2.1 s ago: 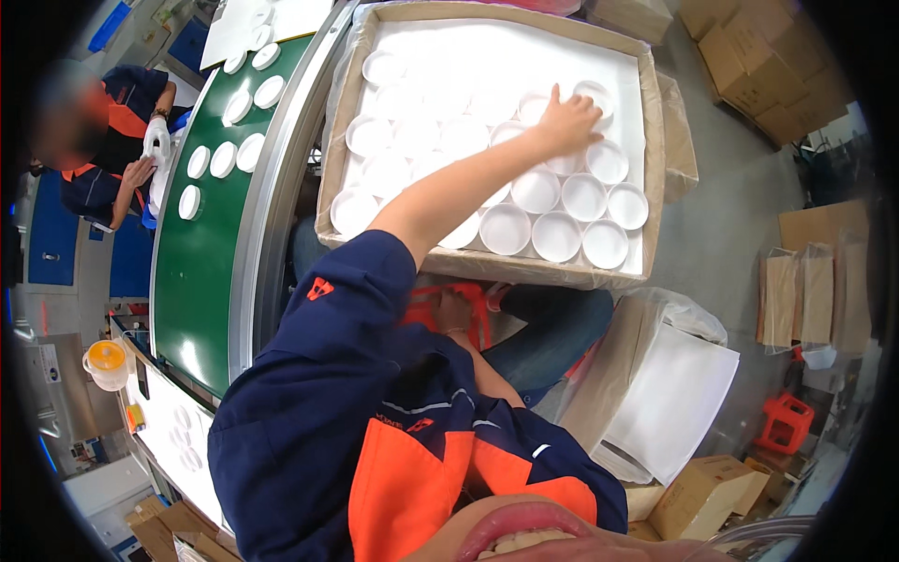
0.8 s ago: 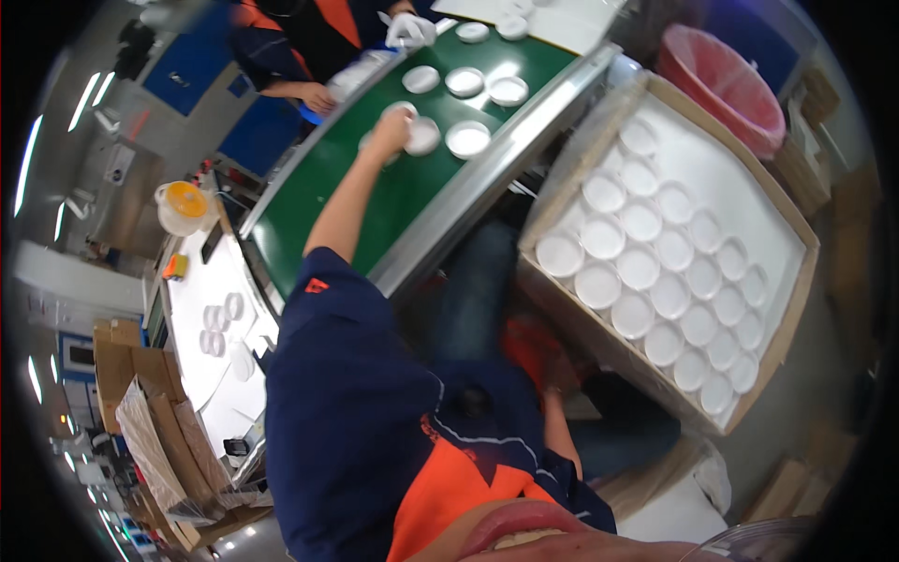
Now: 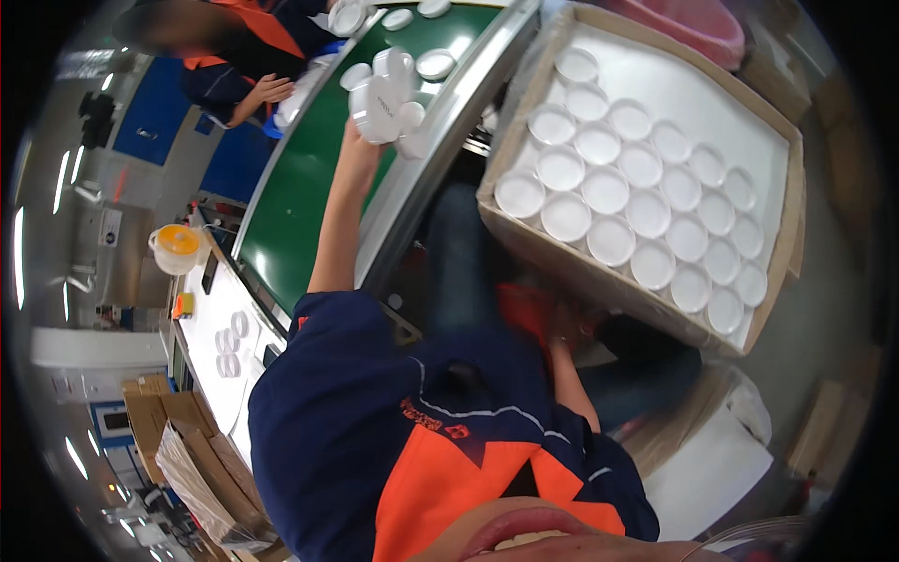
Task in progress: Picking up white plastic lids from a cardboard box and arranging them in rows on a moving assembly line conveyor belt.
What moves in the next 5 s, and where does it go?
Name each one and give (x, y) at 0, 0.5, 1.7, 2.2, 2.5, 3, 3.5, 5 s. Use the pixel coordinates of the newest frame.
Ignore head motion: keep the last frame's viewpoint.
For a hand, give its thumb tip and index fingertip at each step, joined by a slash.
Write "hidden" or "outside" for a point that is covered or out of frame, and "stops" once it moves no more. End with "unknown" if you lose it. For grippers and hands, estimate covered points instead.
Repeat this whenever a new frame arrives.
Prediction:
bunch of three white plastic lids: (382, 101) (687, 200) (757, 175) (772, 184) (772, 184) (767, 185) (762, 192) (747, 167)
bunch of four white plastic lids: hidden hidden (391, 99) (391, 99) (391, 99) (391, 99) (391, 99) (368, 122)
left hand: (384, 108)/(389, 100) (652, 177)/(695, 191) (759, 192)/(769, 184) (569, 189)/(578, 163) (486, 233)/(484, 205) (479, 247)/(484, 227) (476, 245)/(483, 232) (369, 131)/(359, 109)
right hand: (548, 298)/(555, 302) (552, 300)/(556, 304) (541, 297)/(543, 300) (557, 310)/(563, 304) (618, 356)/(594, 341) (752, 162)/(764, 148) (740, 159)/(751, 144) (735, 181)/(745, 170)

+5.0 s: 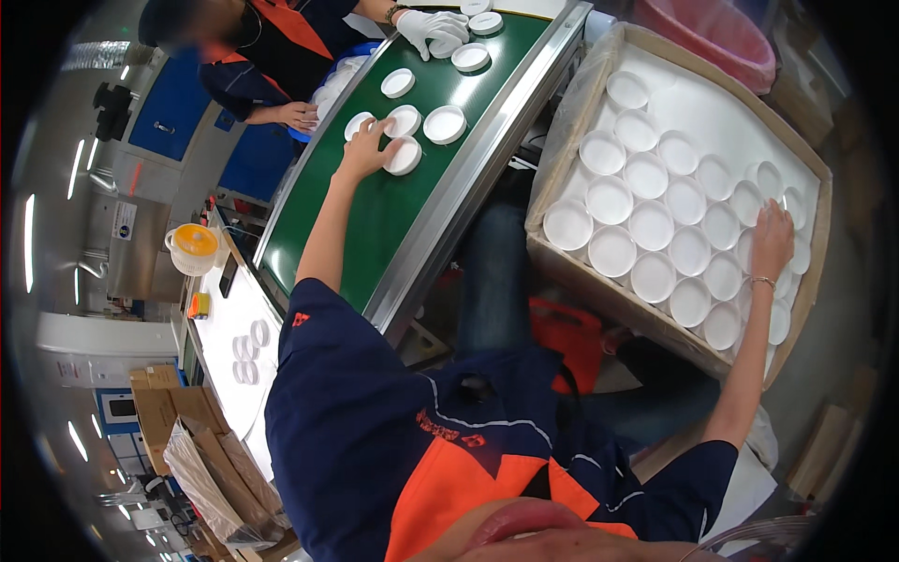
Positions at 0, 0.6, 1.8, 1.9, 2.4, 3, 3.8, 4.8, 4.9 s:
bunch of four white plastic lids: (399, 135) (393, 147) (407, 171) (408, 163) (396, 169) (615, 185) (673, 174) (688, 111) (697, 122)
left hand: (399, 144)/(389, 120) (402, 151)/(392, 118) (417, 169)/(437, 136) (423, 166)/(446, 130) (399, 178)/(410, 163) (549, 183)/(579, 168) (649, 142)/(671, 130) (709, 125)/(727, 130) (717, 149)/(729, 159)

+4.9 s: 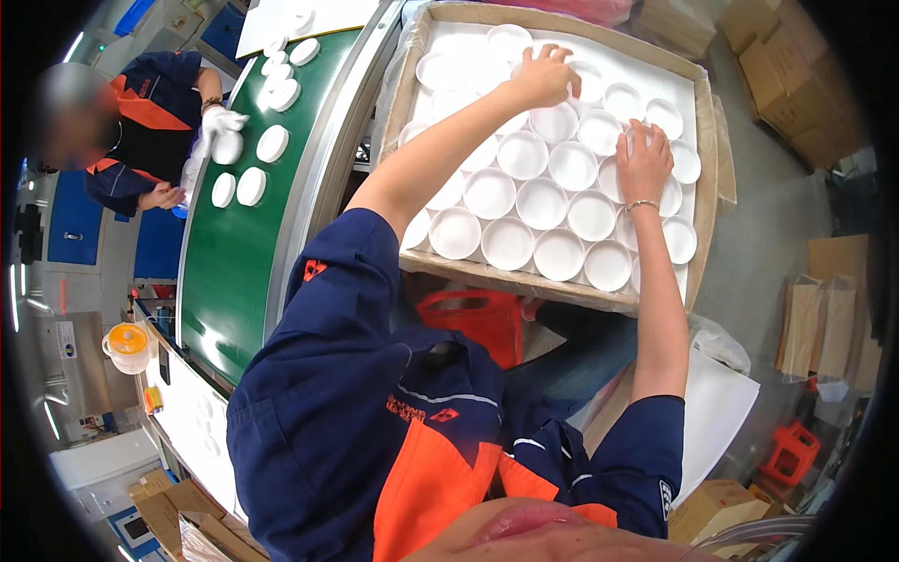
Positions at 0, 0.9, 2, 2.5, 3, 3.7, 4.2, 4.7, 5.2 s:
bunch of four white plastic lids: (531, 70) (494, 64) stops
bunch of four white plastic lids: (244, 166) (244, 166) (241, 196) (243, 202) (232, 191) (285, 199) (305, 185) (501, 71) (538, 50)
left hand: (555, 89)/(574, 94) (407, 112)/(397, 74) (247, 197)/(243, 172) (248, 203)/(255, 173) (243, 192)/(238, 182) (272, 210)/(295, 185) (291, 190)/(319, 162) (500, 78)/(506, 50) (529, 54)/(547, 46)
right hand: (622, 138)/(634, 121) (637, 137)/(651, 110) (582, 115)/(592, 101) (584, 116)/(594, 102) (584, 116)/(593, 102) (576, 114)/(585, 98) unknown

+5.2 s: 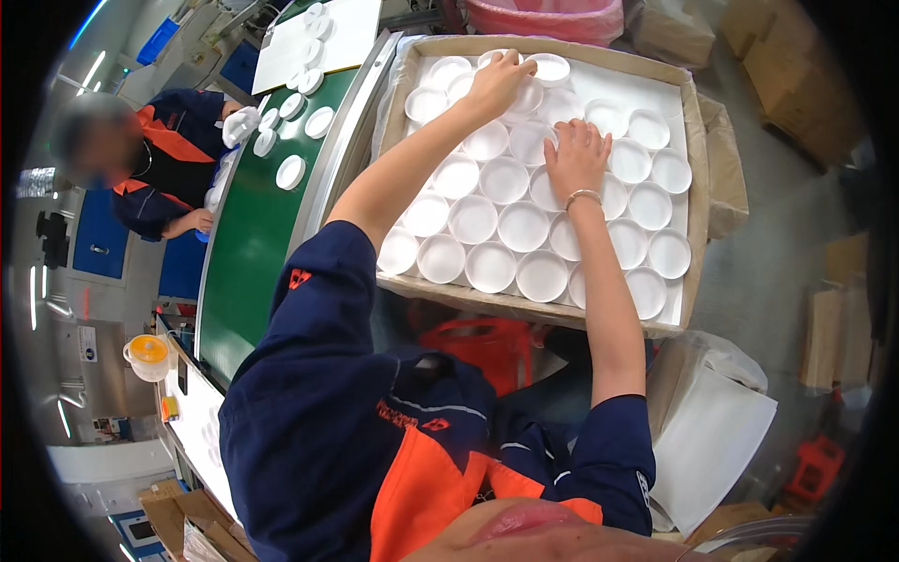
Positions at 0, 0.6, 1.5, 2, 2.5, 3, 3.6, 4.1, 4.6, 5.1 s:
bunch of four white plastic lids: (520, 77) (516, 78) (577, 77) (563, 79) (571, 74) stops
white plastic lid: (291, 171) (291, 171) (291, 171) (291, 171) (291, 171) (291, 171) (288, 208) (282, 215) (331, 216) (379, 233)
left hand: (514, 82)/(531, 72) (505, 80)/(528, 71) (620, 75)/(636, 62) (619, 96)/(621, 87) (538, 92)/(528, 67) (359, 172)/(350, 143) (291, 223)/(290, 217) (289, 230)/(292, 212) (292, 228)/(326, 197) (331, 239)/(381, 200)
right hand: (549, 142)/(560, 127) (548, 141)/(558, 126) (550, 145)/(570, 119) (560, 153)/(574, 125) (565, 141)/(573, 123) (578, 141)/(585, 124) (576, 139)/(582, 123) (576, 137)/(581, 121) (443, 177)/(429, 174) (449, 241)/(416, 222)

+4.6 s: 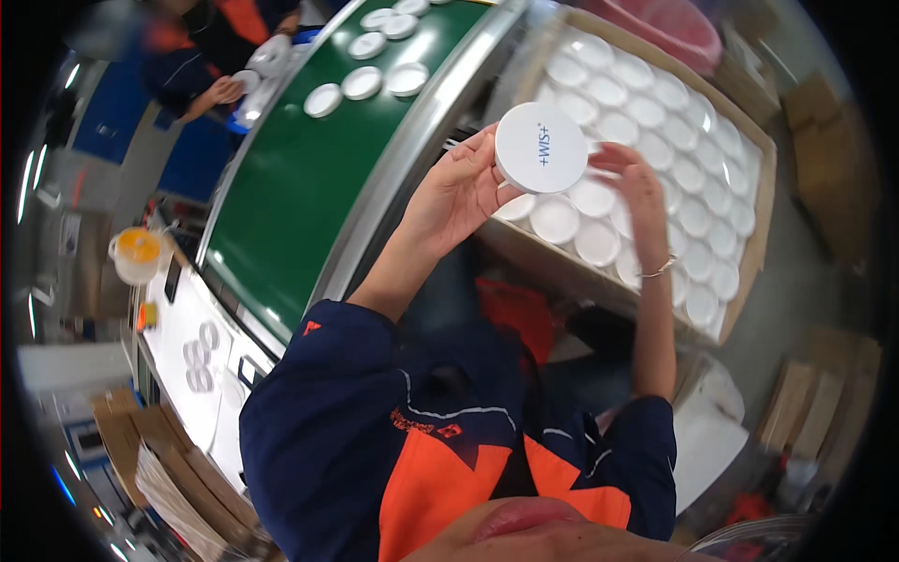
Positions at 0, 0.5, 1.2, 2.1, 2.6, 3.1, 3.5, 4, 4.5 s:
white plastic lid: (541, 148) (612, 190) (764, 160) hidden hidden (752, 165) stops
white liner sheet: (705, 447) (705, 447) (705, 447) (705, 447) (705, 447) (705, 447) (705, 447) (685, 462) hidden
left hand: (490, 139)/(523, 124) (561, 174)/(595, 157) (545, 211)/(554, 195) (658, 515)/outside (583, 369)/(594, 362) (528, 352)/(540, 335) (522, 343)/(532, 328) (524, 349)/(535, 334) (527, 350)/(536, 336)
right hand: (627, 160)/(600, 148) (655, 223)/(625, 193) (752, 163)/(758, 165) (764, 325)/(778, 315) (659, 395)/(666, 392) (560, 335)/(569, 324) (579, 349)/(583, 338) (693, 484)/(706, 491) (676, 478)/(680, 476)

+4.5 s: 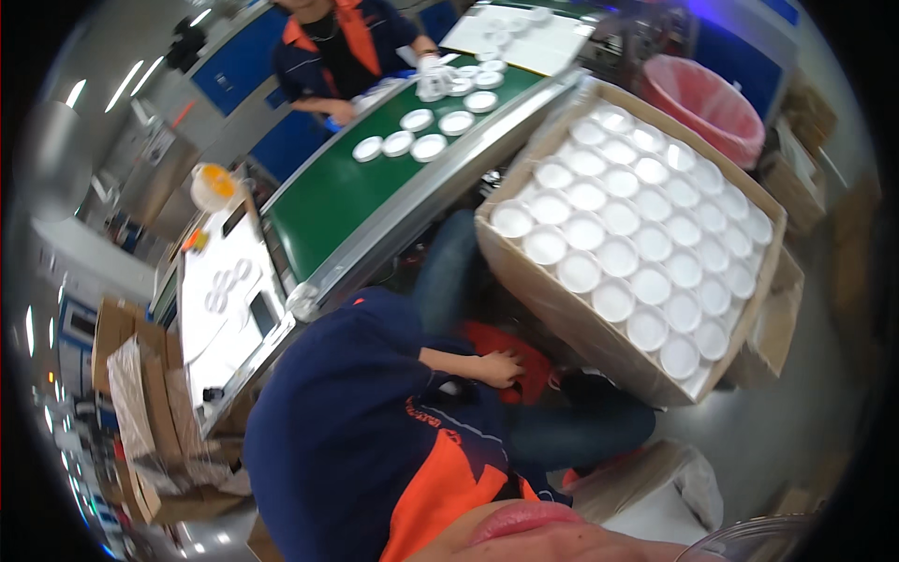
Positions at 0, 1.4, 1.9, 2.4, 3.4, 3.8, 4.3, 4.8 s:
white liner sheet: hidden hidden (681, 232) (653, 234) (645, 231) stops
bunch of four white plastic lids: (402, 140) (402, 140) (402, 140) (402, 140) (402, 140) (402, 140) (374, 171) (373, 171)
left hand: (510, 383)/(524, 374) (605, 273)/(631, 227) (576, 226)/(587, 194) (571, 247)/(574, 204) (578, 281)/(589, 223) (472, 200)/(475, 172) (358, 178)/(363, 158) (372, 179)/(392, 151)

